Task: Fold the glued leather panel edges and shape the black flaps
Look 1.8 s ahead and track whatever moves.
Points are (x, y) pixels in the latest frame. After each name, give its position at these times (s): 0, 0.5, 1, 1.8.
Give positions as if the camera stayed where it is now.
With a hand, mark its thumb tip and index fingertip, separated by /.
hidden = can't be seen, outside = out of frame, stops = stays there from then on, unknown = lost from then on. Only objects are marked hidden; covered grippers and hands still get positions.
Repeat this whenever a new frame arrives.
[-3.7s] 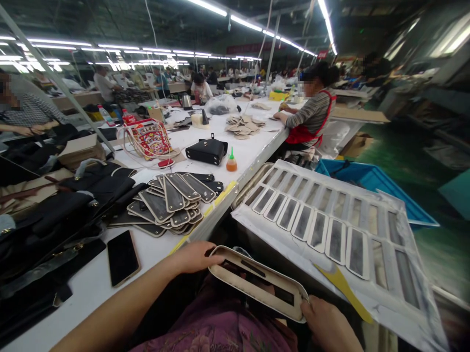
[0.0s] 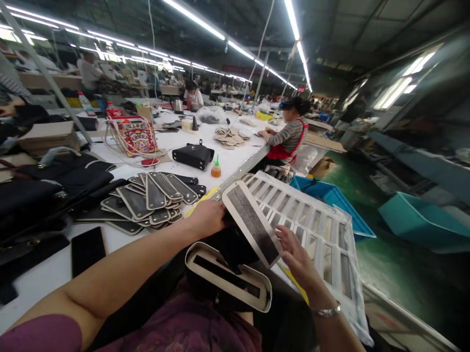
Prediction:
black leather bag body with beige rim: (228, 282) (228, 282) (228, 282) (220, 290)
beige-edged panel with black flap: (252, 225) (241, 243) (242, 259) (222, 273)
left hand: (233, 220)/(225, 214) (221, 239)/(217, 237) unknown
right hand: (276, 251)/(275, 228) (251, 269)/(266, 240) (262, 280)/(270, 253) (248, 300)/(230, 272)

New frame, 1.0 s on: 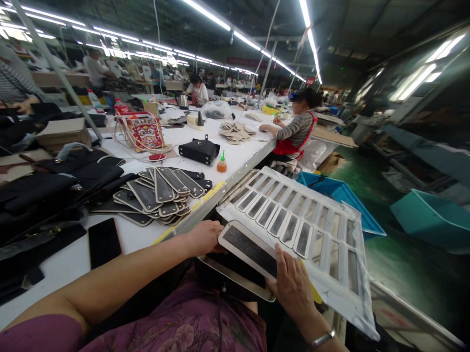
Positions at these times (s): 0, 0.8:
beige-edged panel with black flap: (250, 251) (230, 264)
right hand: (270, 271)/(278, 245) (255, 289)/(238, 262)

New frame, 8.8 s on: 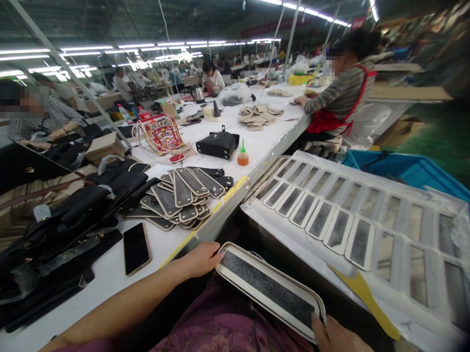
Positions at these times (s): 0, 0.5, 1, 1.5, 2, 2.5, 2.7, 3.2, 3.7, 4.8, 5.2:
black leather bag body with beige rim: (266, 298) (267, 298) (266, 301) (260, 300) (252, 291) (255, 291) (255, 290) (257, 289) (262, 300) (270, 310) (273, 314)
beige-edged panel with black flap: (267, 287) (268, 288) (268, 291) (262, 287) (257, 283) (259, 283) (259, 282) (260, 283) (265, 288) (272, 299) (273, 302)
left hand: (225, 253)/(217, 260) (223, 254)/(217, 260) (226, 254)/(216, 257) (230, 259)/(220, 262) (282, 333)/(297, 317) (288, 348)/(297, 315) (288, 349)/(298, 315) outside/(302, 311) (224, 256)/(217, 253) (283, 292)/(299, 296) (289, 303)/(305, 295)

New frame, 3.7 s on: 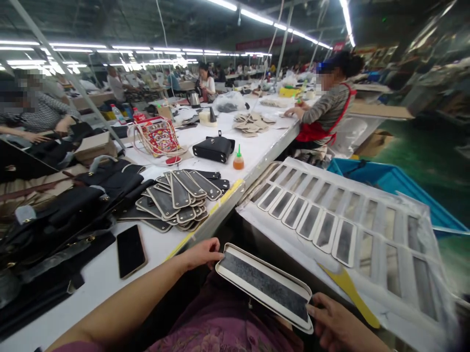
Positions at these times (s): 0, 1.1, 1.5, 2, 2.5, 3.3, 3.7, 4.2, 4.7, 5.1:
black leather bag body with beige rim: (261, 296) (269, 306) (272, 309) (269, 307) (260, 297) (259, 295) (256, 290) (252, 290) (260, 299) (257, 294)
beige-edged panel with black flap: (264, 285) (270, 295) (271, 297) (269, 293) (263, 285) (261, 283) (259, 279) (256, 278) (262, 283) (258, 283)
left hand: (225, 255)/(217, 252) (281, 288)/(295, 291) (286, 297)/(300, 289) (287, 297)/(297, 287) (253, 269)/(269, 269) unknown
right hand: (302, 303)/(311, 310) (309, 299)/(304, 302) (307, 302)/(307, 305) (301, 293)/(305, 295) (291, 287)/(288, 282) (262, 268)/(254, 269) (253, 260)/(244, 259) (232, 248)/(226, 251) (276, 271)/(270, 259) (309, 340)/(303, 330)

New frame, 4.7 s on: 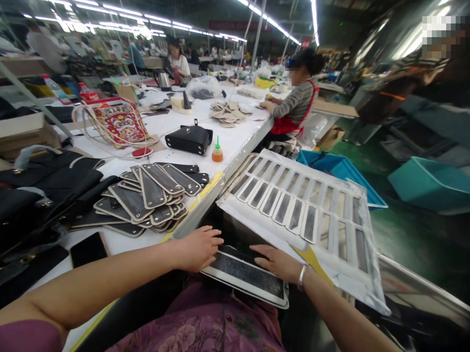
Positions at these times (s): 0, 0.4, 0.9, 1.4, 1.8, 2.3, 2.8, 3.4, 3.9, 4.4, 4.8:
black leather bag body with beige rim: (242, 288) (239, 285) (237, 287) (243, 296) (238, 294) (236, 290) (232, 286) (249, 289) (237, 291) (247, 285) (243, 285)
beige-edged panel with black flap: (244, 273) (240, 274) (242, 273) (245, 277) (242, 275) (241, 273) (237, 271) (248, 272) (238, 281) (248, 280) (244, 280)
yellow forked plastic scraper: (311, 261) (311, 261) (311, 261) (311, 261) (311, 261) (311, 261) (311, 261) (311, 261) (311, 261) (310, 280) (308, 305)
right hand: (256, 260)/(250, 249) (285, 315)/(280, 308) (282, 305)/(281, 303) (271, 326)/(263, 299) (252, 309)/(246, 285) (233, 294)/(228, 273) (213, 284)/(208, 264) (208, 301)/(218, 261) (319, 277)/(327, 264) unknown

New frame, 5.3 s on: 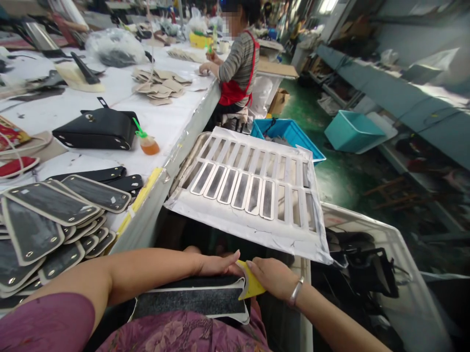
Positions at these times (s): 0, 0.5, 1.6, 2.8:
black leather bag body with beige rim: (184, 307) (181, 315) (190, 314) (188, 310)
yellow forked plastic scraper: (252, 281) (250, 283) (251, 279) (270, 335)
left hand: (238, 249)/(249, 291) (237, 254)/(240, 282) (231, 267)/(226, 278) (239, 327)/(254, 279)
right hand: (247, 264)/(253, 275) (237, 260)/(244, 269) (244, 259)/(249, 269) (266, 340)/(261, 326)

